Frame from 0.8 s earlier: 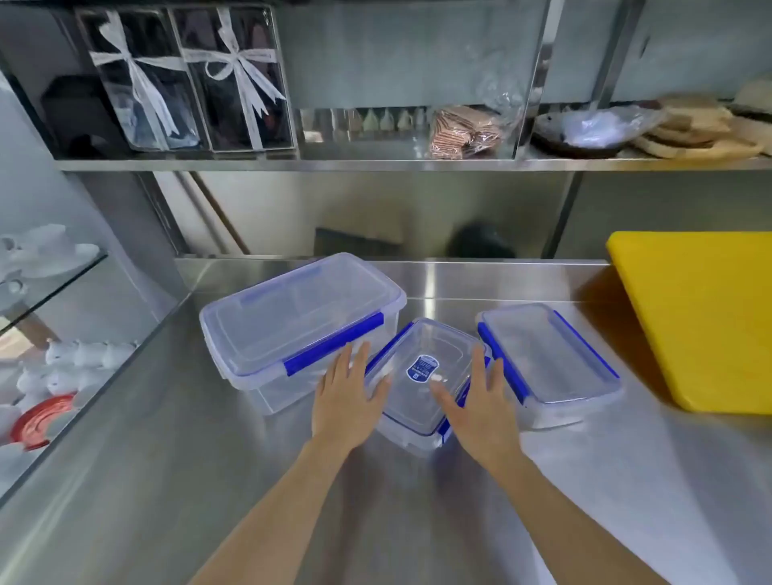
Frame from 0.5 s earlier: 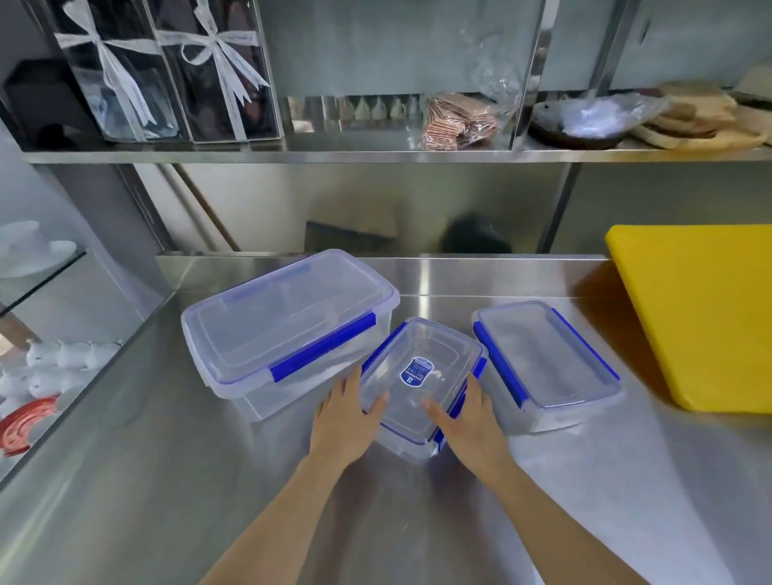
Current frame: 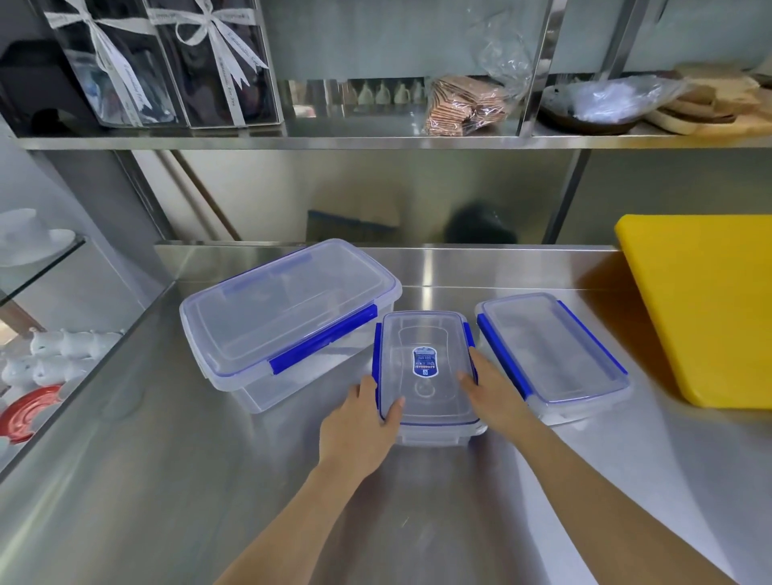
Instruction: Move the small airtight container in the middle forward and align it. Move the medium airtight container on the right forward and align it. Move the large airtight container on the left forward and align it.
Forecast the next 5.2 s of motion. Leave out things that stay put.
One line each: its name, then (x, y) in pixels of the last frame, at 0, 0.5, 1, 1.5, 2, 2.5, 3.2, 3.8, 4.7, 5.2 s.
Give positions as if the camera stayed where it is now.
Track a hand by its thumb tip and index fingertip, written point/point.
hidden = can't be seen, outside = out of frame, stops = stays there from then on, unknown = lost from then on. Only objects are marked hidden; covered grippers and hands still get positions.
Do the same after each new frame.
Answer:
medium clear container with blue clips: (552, 355) (552, 355) (537, 351) (556, 362) (576, 364) stops
large clear container with blue clips: (292, 318) (292, 318) (292, 318) (292, 318) (292, 318) (292, 318) (289, 319) (271, 333) (259, 338) (238, 338)
left hand: (401, 397)/(373, 378) (489, 352)/(481, 335) (539, 382)/(505, 357) (554, 388)/(535, 366) (463, 303)/(465, 305) (238, 302)/(216, 285) (229, 306)/(211, 290) (222, 371)/(201, 338) (212, 344)/(187, 326) (184, 345)/(158, 327)
right hand: (457, 370)/(457, 347) (541, 330)/(546, 317) (584, 367)/(605, 356) (614, 386)/(634, 376) (503, 322)/(520, 305) (323, 329)/(354, 298) (287, 333)/(341, 304) (314, 316)/(337, 294) (275, 346)/(327, 318) (251, 344)/(295, 318)

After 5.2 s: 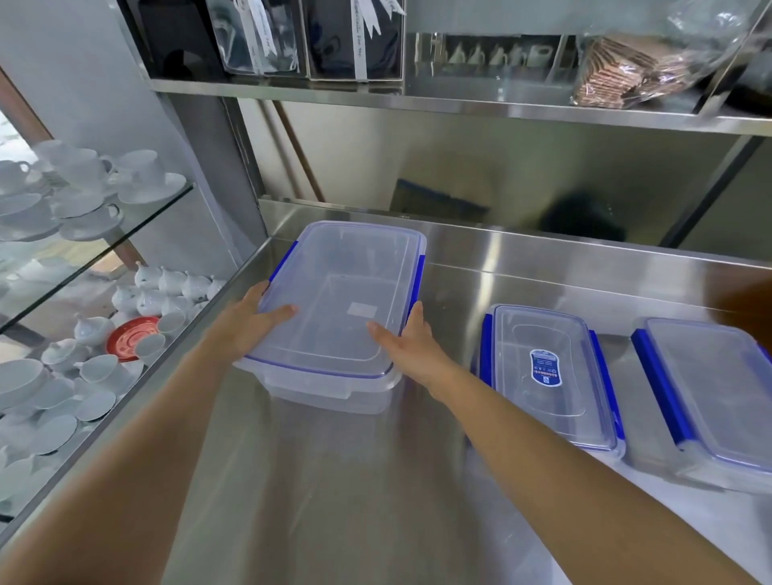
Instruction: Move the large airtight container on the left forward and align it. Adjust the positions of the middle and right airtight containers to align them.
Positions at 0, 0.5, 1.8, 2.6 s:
small clear container with blue clips and label: (546, 379) (541, 381) (535, 350) (535, 350)
medium clear container with blue clips: (713, 399) (713, 399) (712, 396) (725, 381)
left hand: (295, 306)/(268, 284) (536, 366)/(505, 323) (694, 405)/(668, 372) outside/(697, 369)
right hand: (367, 318)/(405, 296) (562, 344)/(580, 329) (723, 363)/(770, 351) outside

